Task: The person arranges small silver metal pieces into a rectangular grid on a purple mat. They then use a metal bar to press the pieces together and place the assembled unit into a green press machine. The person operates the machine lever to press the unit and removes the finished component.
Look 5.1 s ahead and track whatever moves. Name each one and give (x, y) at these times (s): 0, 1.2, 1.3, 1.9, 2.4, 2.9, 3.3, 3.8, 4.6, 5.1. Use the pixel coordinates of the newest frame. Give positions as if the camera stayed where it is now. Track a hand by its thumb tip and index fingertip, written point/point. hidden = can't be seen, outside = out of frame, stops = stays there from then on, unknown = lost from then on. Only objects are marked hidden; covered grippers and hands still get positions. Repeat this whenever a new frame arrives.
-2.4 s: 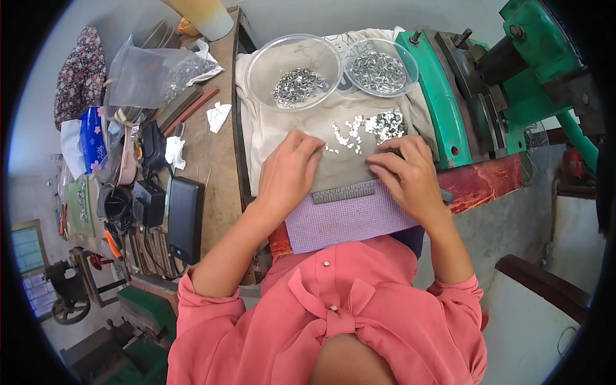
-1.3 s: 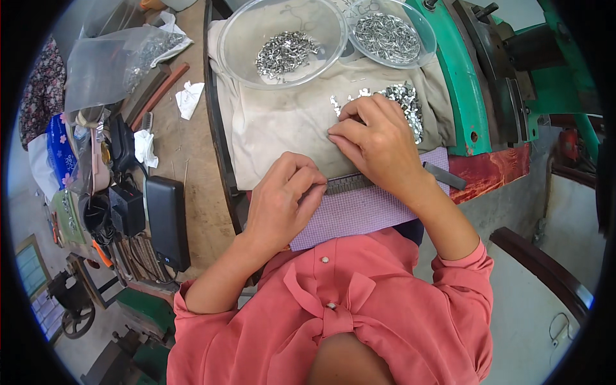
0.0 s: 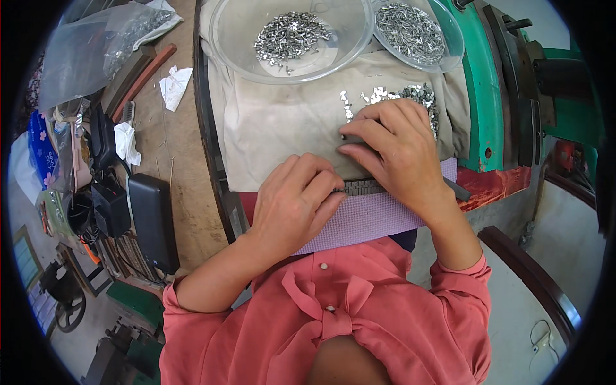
left hand: (335, 199)/(334, 184) (336, 200)/(334, 178) (336, 201)/(334, 178) (330, 199)/(329, 184) (340, 194)/(343, 184) (338, 197)/(338, 187) (340, 194)/(341, 184) (340, 200)/(342, 184) (341, 193)/(343, 181) (342, 129)/(341, 120)
right hand: (352, 149)/(358, 138) (368, 134)/(372, 122) (368, 139)/(373, 130) (386, 149)/(389, 139) (371, 155)/(374, 149) (378, 182)/(383, 177) (386, 148)/(390, 138) (376, 160)/(379, 152) (377, 188)/(377, 181) (377, 148)/(383, 139)

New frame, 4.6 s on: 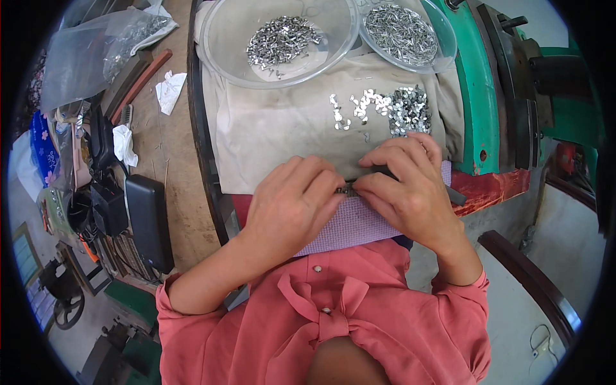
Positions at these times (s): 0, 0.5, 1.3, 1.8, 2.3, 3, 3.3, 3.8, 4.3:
metal link strip (watch band): (349, 189) (356, 189) (356, 189) (356, 189) (355, 188) (357, 188) (358, 189) (358, 190) (364, 187)
left hand: (332, 196)/(333, 184) (333, 132)/(332, 124) (311, 149)/(315, 134) (333, 148)/(333, 141) (330, 189)/(334, 181) (335, 201)/(340, 181) (333, 201)/(337, 186) (340, 198)/(339, 189) (340, 203)/(347, 193)
right hand: (368, 191)/(368, 185) (368, 152)/(374, 142) (382, 155)/(380, 149) (374, 186)/(378, 177) (361, 212)/(364, 205) (379, 163)/(382, 155) (375, 145)/(382, 141) (377, 199)/(381, 191) (381, 184)/(383, 178)

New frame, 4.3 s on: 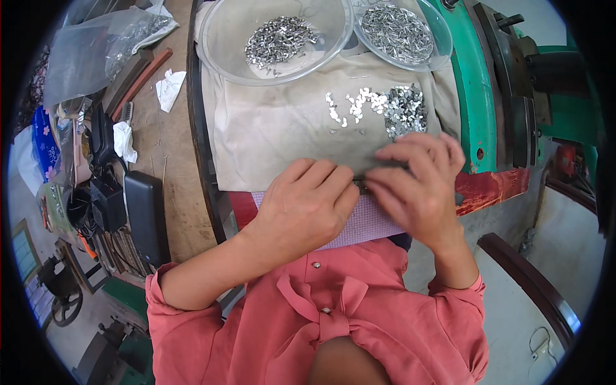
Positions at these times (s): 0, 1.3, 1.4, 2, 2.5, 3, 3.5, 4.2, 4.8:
left hand: (337, 201)/(343, 191) (317, 178)/(319, 171) (330, 187)/(329, 179) (333, 198)/(341, 187) (335, 198)/(337, 185) (341, 194)/(342, 185) (339, 202)/(343, 183) (332, 197)/(332, 190) (348, 194)/(348, 186)
right hand: (378, 182)/(380, 176) (353, 139)/(348, 134) (348, 136)/(346, 131) (384, 179)/(395, 174) (368, 198)/(365, 190) (378, 160)/(380, 152) (354, 128)/(354, 120) (372, 199)/(373, 195) (367, 131)/(371, 125)

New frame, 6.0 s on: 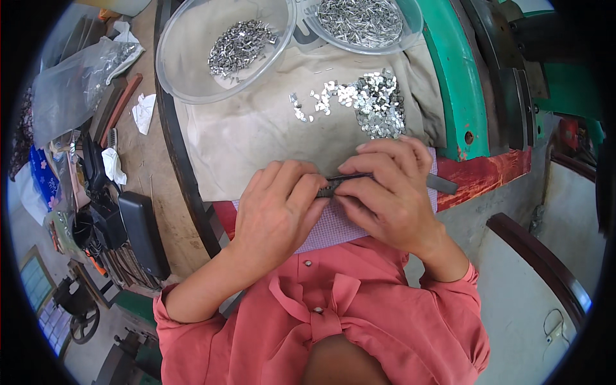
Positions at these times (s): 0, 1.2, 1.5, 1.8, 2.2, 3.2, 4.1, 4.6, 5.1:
metal link strip (watch band): (327, 190) (329, 188) (325, 189) (325, 189) (325, 189) (343, 187) (331, 199) stops
left hand: (318, 204)/(320, 184) (303, 181)/(302, 163) (288, 148)/(289, 132) (303, 132)/(307, 118) (311, 148)/(309, 139) (329, 196)/(330, 184) (317, 212)/(320, 195) (316, 214)/(317, 205) (324, 214)/(321, 204)
right hand: (345, 196)/(350, 191) (361, 191)/(361, 187) (362, 171)/(363, 167) (357, 187)/(360, 185) (365, 149)/(367, 144) (363, 187)/(368, 180) (359, 184)/(360, 176) (353, 165)/(356, 159) (347, 155)/(353, 148)

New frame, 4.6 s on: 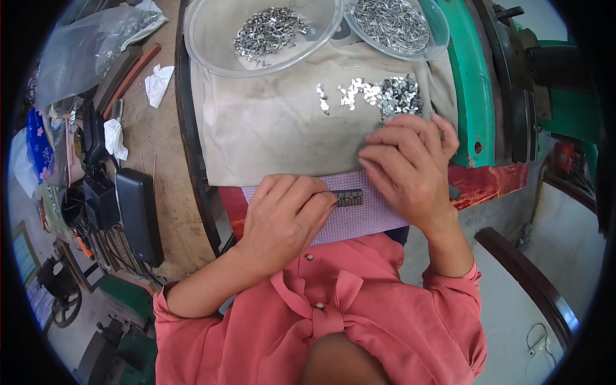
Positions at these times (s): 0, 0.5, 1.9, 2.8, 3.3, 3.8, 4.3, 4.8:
metal link strip (watch band): (343, 198) (345, 198) (344, 198) (336, 199) (318, 200) (316, 198) (312, 201) (299, 198)
left hand: (325, 209)/(328, 199) (333, 209)/(333, 198) (329, 206)/(329, 198) (326, 211)/(328, 194) (290, 209)/(293, 197) (301, 205)/(302, 198) (298, 211)/(297, 195) (286, 209)/(283, 198)
right hand: (367, 163)/(372, 156) (362, 153)/(370, 146) (370, 177)/(373, 169) (362, 204)/(360, 199) (351, 206)/(348, 200) (341, 208)/(331, 200) (345, 206)/(337, 198) (324, 206)/(318, 196)

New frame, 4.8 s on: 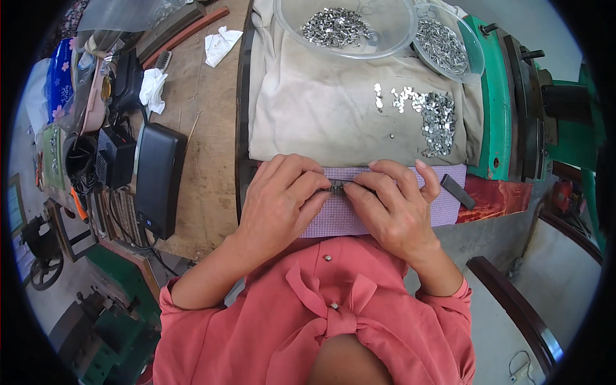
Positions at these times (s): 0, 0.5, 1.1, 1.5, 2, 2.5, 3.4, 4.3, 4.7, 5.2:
metal link strip (watch band): (337, 187) (337, 187) (345, 187) (359, 188) (367, 182) (378, 163) (385, 162) stops
pinch of small metal pins: hidden hidden hidden hidden hidden hidden hidden (441, 53) (444, 45) (464, 38)
left hand: (320, 197)/(322, 184) (324, 194)/(325, 180) (328, 196)/(326, 181) (326, 196)/(327, 179) (325, 191)/(329, 174) (332, 174)/(337, 152) (335, 180)/(342, 153) (349, 190)/(360, 163) (376, 155)/(383, 141) (455, 40)/(446, 26)
right hand: (359, 197)/(355, 187) (358, 193)/(360, 187) (365, 193)/(368, 191) (387, 199)/(392, 184) (394, 192)/(403, 176) (411, 177)/(419, 159) (458, 60)/(458, 55) (444, 56)/(445, 50) (451, 49)/(448, 44) (469, 36)/(463, 40)

